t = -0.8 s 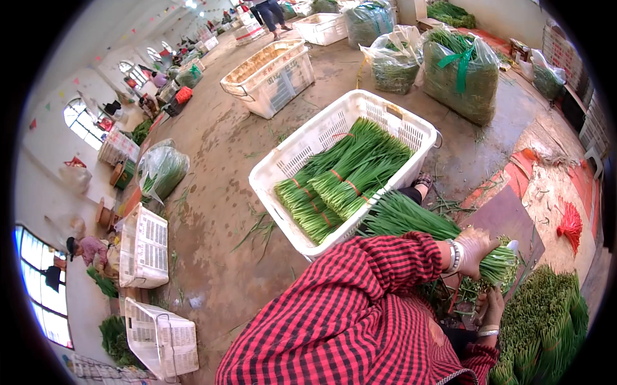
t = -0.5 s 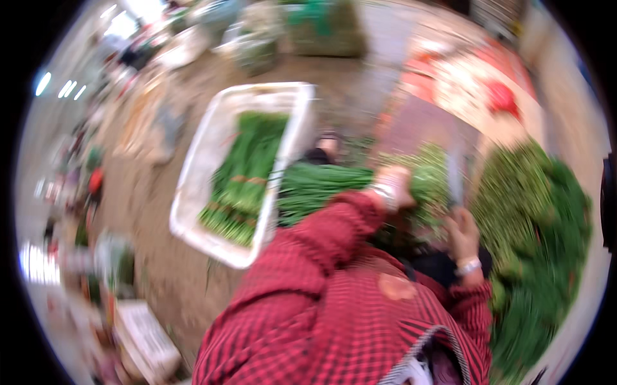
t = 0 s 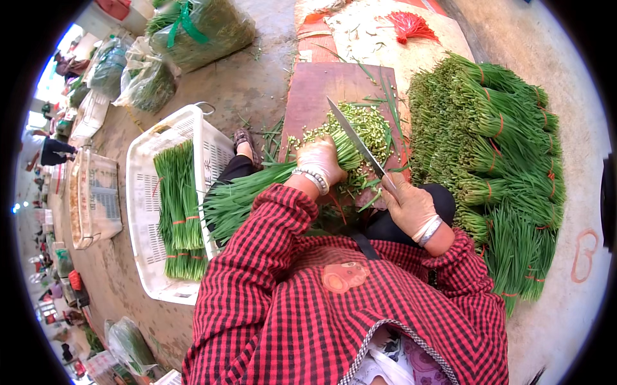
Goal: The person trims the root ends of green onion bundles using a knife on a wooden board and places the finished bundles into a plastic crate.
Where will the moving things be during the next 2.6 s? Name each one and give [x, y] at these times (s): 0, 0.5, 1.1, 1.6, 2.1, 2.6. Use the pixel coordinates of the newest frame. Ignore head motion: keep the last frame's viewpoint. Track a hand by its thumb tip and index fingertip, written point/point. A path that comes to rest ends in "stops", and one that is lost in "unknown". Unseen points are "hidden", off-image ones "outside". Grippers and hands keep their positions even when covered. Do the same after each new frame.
bundle of green onions: [284, 175] [291, 175] [295, 174] [296, 174] [295, 175] [277, 164]
steel knife: [362, 147] [371, 140] [348, 128] [343, 127] [347, 124] [340, 121]
left hand: [343, 173]/[323, 140] [347, 168]/[336, 152] [350, 160]/[341, 142] [348, 163]/[340, 144] [351, 163]/[338, 142] [334, 196]/[343, 158]
right hand: [385, 192]/[388, 177] [398, 186]/[402, 183] [374, 163]/[380, 161] [370, 163]/[374, 158] [368, 166]/[372, 158] [392, 123]/[383, 130]

